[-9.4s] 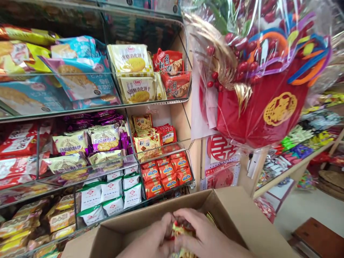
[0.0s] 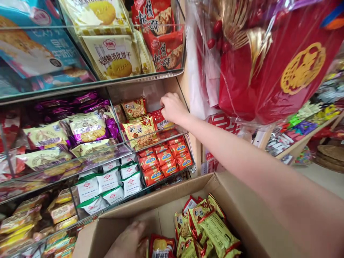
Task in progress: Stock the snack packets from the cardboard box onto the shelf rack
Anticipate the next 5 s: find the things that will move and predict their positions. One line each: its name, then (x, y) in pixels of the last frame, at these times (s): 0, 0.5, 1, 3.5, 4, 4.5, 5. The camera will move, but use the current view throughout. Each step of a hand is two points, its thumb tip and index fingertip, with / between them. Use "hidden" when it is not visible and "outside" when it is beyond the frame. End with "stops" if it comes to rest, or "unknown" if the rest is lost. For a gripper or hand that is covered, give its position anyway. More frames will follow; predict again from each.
yellow snack packet: hidden hidden (152, 208) (165, 125) (130, 108) (132, 111) (133, 109)
right hand: (165, 108)/(161, 107) (163, 109)/(158, 110) (166, 151)/(162, 149) (171, 139)/(169, 129) (138, 114)/(136, 103) (139, 113)/(139, 99) (153, 119)/(149, 112)

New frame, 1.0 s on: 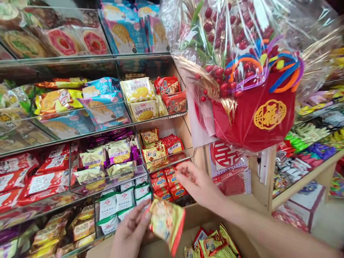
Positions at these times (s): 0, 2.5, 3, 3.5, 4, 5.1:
yellow snack packet: (167, 222) (177, 154) (150, 137) stops
right hand: (178, 173)/(175, 171) (182, 163)/(180, 156) (156, 141)/(154, 133) (156, 140)/(156, 130) (168, 148)/(166, 143) (193, 222)/(184, 211)

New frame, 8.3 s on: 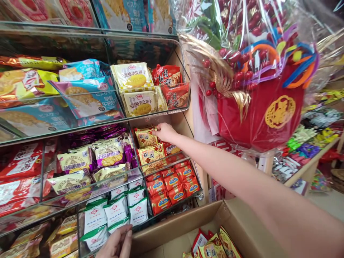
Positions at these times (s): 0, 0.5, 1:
right hand: (151, 133)/(155, 132) (151, 134)/(157, 131) (157, 127)/(162, 128)

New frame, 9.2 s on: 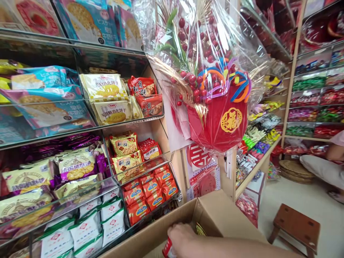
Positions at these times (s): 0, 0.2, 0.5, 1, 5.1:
red snack packet: (169, 248) (158, 239) (158, 234) (162, 228) (147, 146)
right hand: (168, 256)/(165, 245) (161, 239)/(162, 228) (167, 211)/(169, 225) (170, 200)/(170, 213) (148, 149)/(152, 149)

